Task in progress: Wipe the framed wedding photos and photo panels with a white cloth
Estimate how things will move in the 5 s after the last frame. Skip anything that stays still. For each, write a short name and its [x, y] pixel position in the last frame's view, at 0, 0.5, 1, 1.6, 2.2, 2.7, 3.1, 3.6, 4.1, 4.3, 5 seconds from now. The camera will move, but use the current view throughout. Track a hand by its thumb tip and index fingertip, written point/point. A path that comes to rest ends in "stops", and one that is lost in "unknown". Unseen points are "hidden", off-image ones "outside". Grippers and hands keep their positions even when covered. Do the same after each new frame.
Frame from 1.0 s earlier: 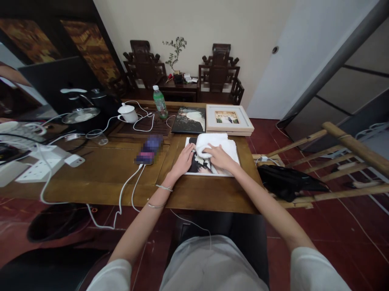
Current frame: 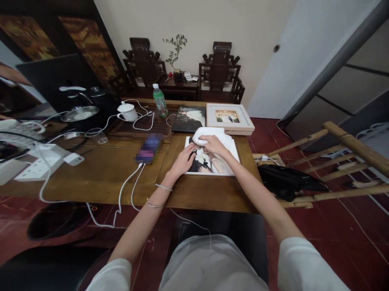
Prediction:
white cloth: [210, 136] [220, 136] [235, 166] [228, 136] [235, 173] [228, 139] [232, 154] [226, 157] [218, 135] [220, 149] [214, 137]
right hand: [206, 146]/[197, 143] [220, 146]/[209, 142] [245, 186]/[227, 183] [235, 147]/[223, 145] [247, 193]/[228, 190] [234, 151]/[220, 147] [237, 170]/[221, 165] [232, 171]/[216, 169] [219, 144]/[207, 143] [222, 163]/[208, 161] [215, 147]/[204, 146]

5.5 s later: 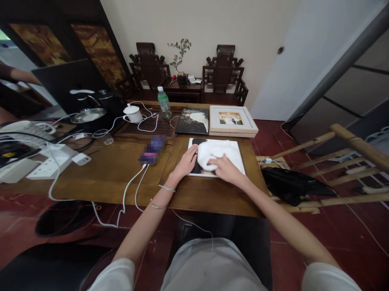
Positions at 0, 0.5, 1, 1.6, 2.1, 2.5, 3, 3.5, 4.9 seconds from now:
white cloth: [217, 155] [221, 155] [208, 162] [226, 145] [204, 137] [237, 146] [237, 160] [231, 139] [235, 161]
left hand: [197, 155]/[200, 147] [197, 154]/[200, 147] [189, 146]/[194, 140] [201, 155]/[204, 149] stops
right hand: [220, 169]/[205, 167] [224, 167]/[209, 166] [212, 177]/[196, 178] [225, 155]/[213, 152] [204, 146]/[195, 145] [242, 159]/[228, 154] [245, 178]/[228, 175] [235, 150]/[222, 147] [244, 175]/[228, 175]

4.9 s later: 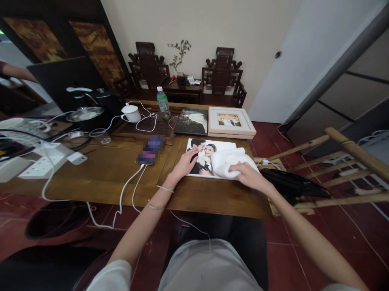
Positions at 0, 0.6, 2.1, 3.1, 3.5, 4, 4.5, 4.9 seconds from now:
white cloth: [233, 162] [218, 142] [214, 140] [210, 149] [214, 173] [215, 141] [217, 138] [240, 158]
left hand: [198, 156]/[202, 152] [198, 156]/[201, 149] [195, 155]/[197, 147] [191, 148]/[193, 143] [193, 150]/[196, 145] [197, 156]/[200, 150] stops
right hand: [242, 176]/[226, 176] [220, 150]/[208, 149] [213, 149]/[202, 149] [210, 162]/[197, 160] [227, 186]/[210, 190] [212, 147]/[202, 145] [215, 147]/[206, 146] [247, 172]/[232, 169]

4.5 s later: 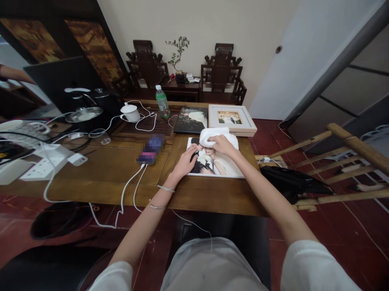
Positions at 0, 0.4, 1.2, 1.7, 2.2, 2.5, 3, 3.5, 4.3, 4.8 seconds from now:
white cloth: [217, 137] [241, 156] [232, 138] [240, 170] [233, 141] [233, 141] [239, 173] [225, 139] [222, 150] [219, 140]
right hand: [216, 146]/[206, 144] [248, 170]/[233, 167] [237, 144]/[225, 141] [251, 187]/[234, 187] [240, 144]/[229, 143] [240, 145]/[230, 145] [251, 188]/[234, 189] [230, 143]/[217, 142] [227, 160]/[213, 160] [221, 148]/[209, 147]

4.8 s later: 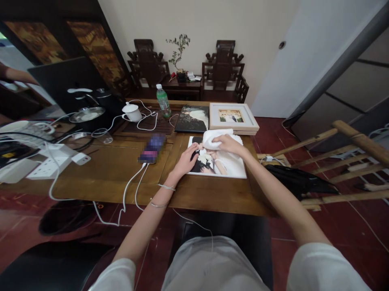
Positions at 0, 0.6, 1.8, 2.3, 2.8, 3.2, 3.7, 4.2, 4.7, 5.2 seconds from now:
white cloth: [220, 138] [219, 159] [218, 157] [208, 160] [230, 148] [203, 135] [237, 143] [242, 154] [232, 164] [232, 150]
left hand: [199, 154]/[202, 147] [197, 153]/[200, 145] [195, 153]/[200, 145] [190, 145]/[194, 138] [200, 153]/[201, 145] stops
right hand: [222, 147]/[210, 146] [225, 169]/[208, 170] [224, 167]/[208, 167] [211, 175]/[196, 176] [231, 159]/[217, 156] [199, 144]/[190, 143] [238, 159]/[224, 152] [252, 174]/[233, 169] [235, 184]/[220, 182] [231, 163]/[221, 158]

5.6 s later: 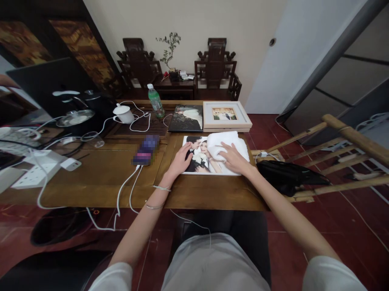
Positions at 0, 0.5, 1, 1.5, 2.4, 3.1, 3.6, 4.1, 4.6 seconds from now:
white cloth: [226, 145] [228, 157] [223, 136] [231, 172] [226, 165] [213, 134] [214, 171] [212, 137] [216, 172]
right hand: [230, 161]/[217, 158] [232, 173]/[221, 172] [225, 140]/[216, 136] [237, 188]/[224, 186] [231, 182]/[217, 178] [211, 141]/[203, 137] [219, 188]/[203, 183] [209, 145]/[200, 141] [220, 187]/[203, 183]

